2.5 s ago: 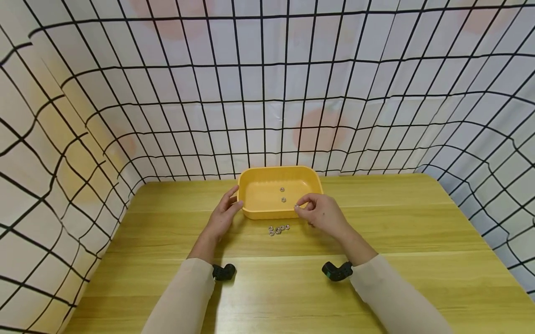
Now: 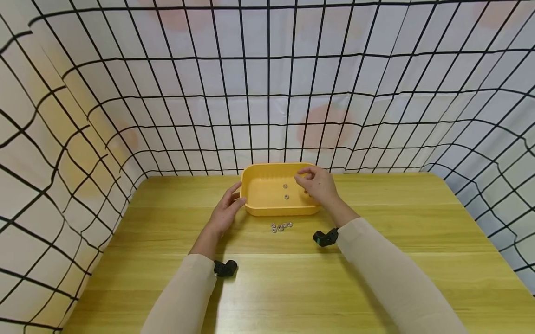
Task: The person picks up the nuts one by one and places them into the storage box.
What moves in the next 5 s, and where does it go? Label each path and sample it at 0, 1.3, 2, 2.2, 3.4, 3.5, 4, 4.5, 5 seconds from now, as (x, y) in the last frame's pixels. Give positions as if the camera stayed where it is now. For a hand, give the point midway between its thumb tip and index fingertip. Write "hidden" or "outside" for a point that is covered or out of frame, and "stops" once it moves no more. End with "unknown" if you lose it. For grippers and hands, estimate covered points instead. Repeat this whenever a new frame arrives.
small silver hex nut: (290, 225) (290, 225) (290, 225) (290, 225) (290, 226) (290, 226) (293, 213) (299, 196) (296, 186)
right hand: (299, 176) (303, 217) (296, 228) (294, 227) (292, 230) (291, 230) (295, 216) (302, 197) (300, 187)

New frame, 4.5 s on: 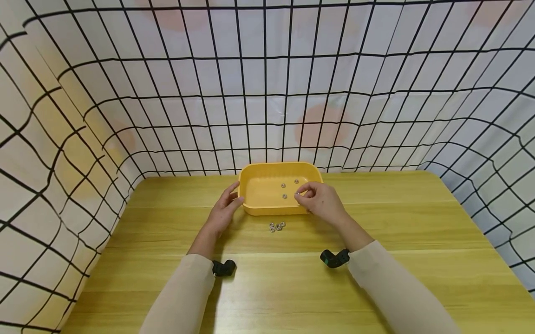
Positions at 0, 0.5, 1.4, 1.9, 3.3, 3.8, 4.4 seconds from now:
small silver hex nut: (297, 195) (294, 185) (290, 183) (289, 198) stops
right hand: (300, 196) (297, 186) (294, 183) (294, 182) (295, 216) (293, 227) (285, 226)

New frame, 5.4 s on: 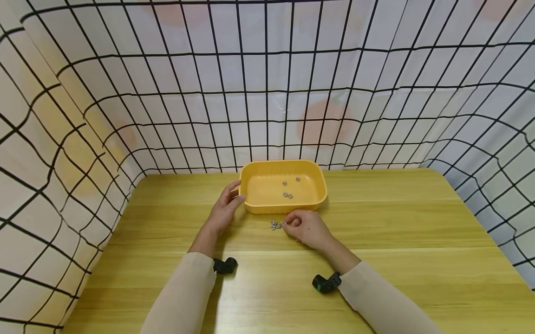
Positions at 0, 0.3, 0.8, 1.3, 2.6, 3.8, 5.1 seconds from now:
small silver hex nut: (284, 224) (286, 223) (290, 208) (288, 191) (270, 198) stops
right hand: (287, 225) (289, 225) (293, 210) (291, 192) (283, 185) (284, 184) (284, 227)

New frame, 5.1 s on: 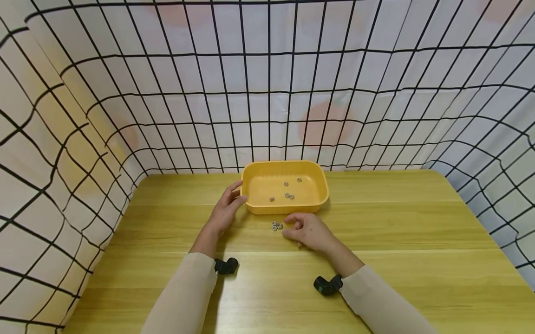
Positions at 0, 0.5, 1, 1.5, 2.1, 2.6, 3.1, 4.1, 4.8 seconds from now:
small silver hex nut: (279, 225) (278, 226) (279, 226) (281, 225) (284, 201) (280, 185) (280, 185) (281, 201) (281, 201)
right hand: (286, 227) (282, 227) (283, 229) (285, 226) (289, 204) (284, 187) stops

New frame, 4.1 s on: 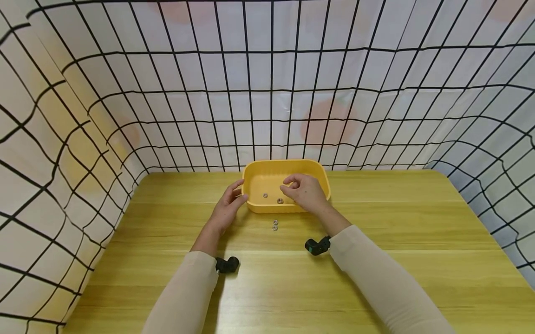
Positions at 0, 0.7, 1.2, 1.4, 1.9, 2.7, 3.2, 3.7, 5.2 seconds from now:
small silver hex nut: (276, 227) (276, 227) (276, 227) (276, 227) (276, 227) (275, 229) (277, 226) (284, 216) (286, 179)
right hand: (286, 187) (286, 189) (283, 221) (285, 229) (279, 230) (278, 231) (280, 229) (287, 220) (290, 180)

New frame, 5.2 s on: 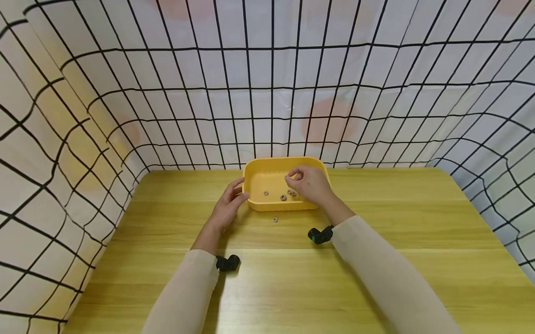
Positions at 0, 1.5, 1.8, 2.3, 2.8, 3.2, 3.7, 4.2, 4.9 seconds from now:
small silver hex nut: (287, 177) (288, 189) stops
right hand: (291, 179) (291, 176) (290, 172) (288, 195) (293, 219) (286, 222) (281, 221) (277, 222) (279, 227)

